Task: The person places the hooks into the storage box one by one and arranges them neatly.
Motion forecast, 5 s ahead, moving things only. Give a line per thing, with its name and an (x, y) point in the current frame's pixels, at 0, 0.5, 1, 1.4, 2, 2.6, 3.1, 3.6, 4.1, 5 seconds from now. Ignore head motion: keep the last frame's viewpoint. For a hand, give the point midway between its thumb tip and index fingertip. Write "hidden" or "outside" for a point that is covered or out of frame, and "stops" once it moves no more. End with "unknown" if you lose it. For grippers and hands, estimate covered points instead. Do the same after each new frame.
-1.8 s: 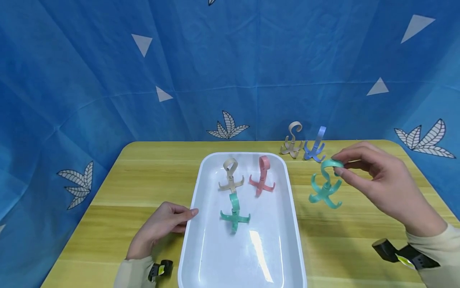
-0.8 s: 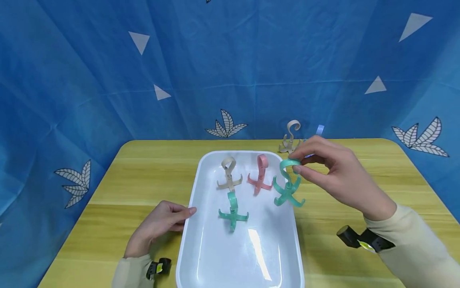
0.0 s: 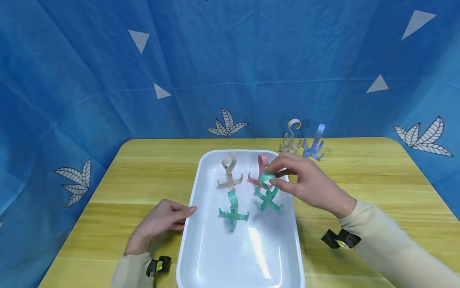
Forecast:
right hand: (270, 179) (270, 186) (273, 183) (276, 182) (287, 176) (298, 165) (315, 148) (325, 139) (327, 135) (323, 126)

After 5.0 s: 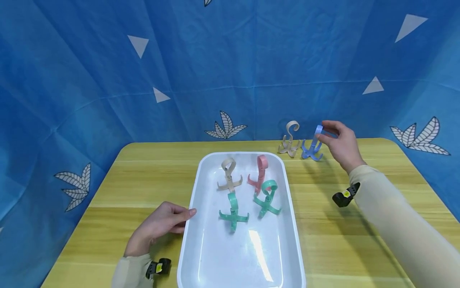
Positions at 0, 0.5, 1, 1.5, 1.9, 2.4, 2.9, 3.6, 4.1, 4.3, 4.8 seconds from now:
blue plastic hook: (313, 146) (313, 146) (316, 145) (322, 149) (325, 155) (326, 171) (327, 187) (326, 206) (316, 223) (306, 229) (273, 238)
right hand: (321, 127) (319, 127) (321, 128) (327, 131) (329, 137) (329, 153) (329, 169) (331, 190) (322, 215) (315, 219) (276, 233)

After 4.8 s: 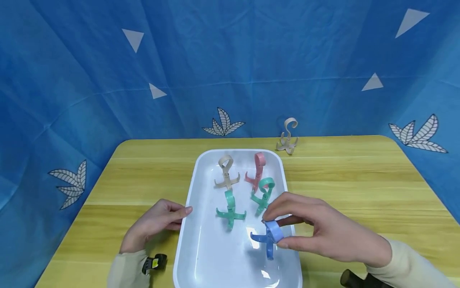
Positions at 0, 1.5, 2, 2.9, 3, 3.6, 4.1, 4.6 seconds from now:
blue plastic hook: (270, 237) (243, 253) stops
right hand: (273, 232) (256, 229) (274, 215) (297, 178) (299, 172) (302, 152) (298, 143) (299, 133)

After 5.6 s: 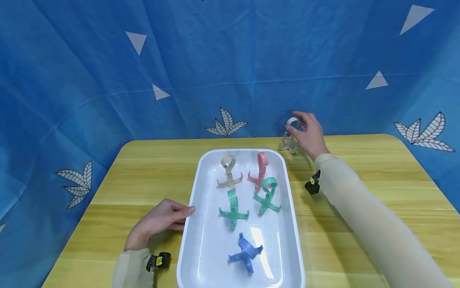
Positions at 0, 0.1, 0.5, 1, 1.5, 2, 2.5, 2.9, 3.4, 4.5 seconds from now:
beige plastic hook: (290, 138) (290, 138) (291, 138) (295, 139) (304, 143) (312, 150) (312, 158) (315, 166) (318, 177) (306, 193)
right hand: (290, 120) (289, 121) (290, 121) (295, 123) (301, 127) (310, 131) (314, 143) (315, 149) (322, 159) (315, 181)

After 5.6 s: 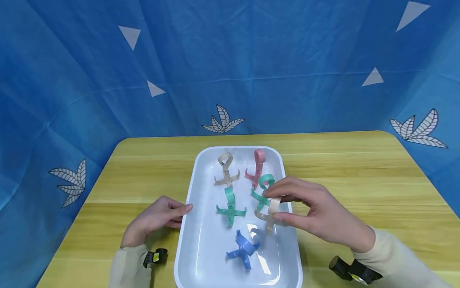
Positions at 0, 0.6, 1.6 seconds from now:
beige plastic hook: (271, 214) (269, 218) (265, 224)

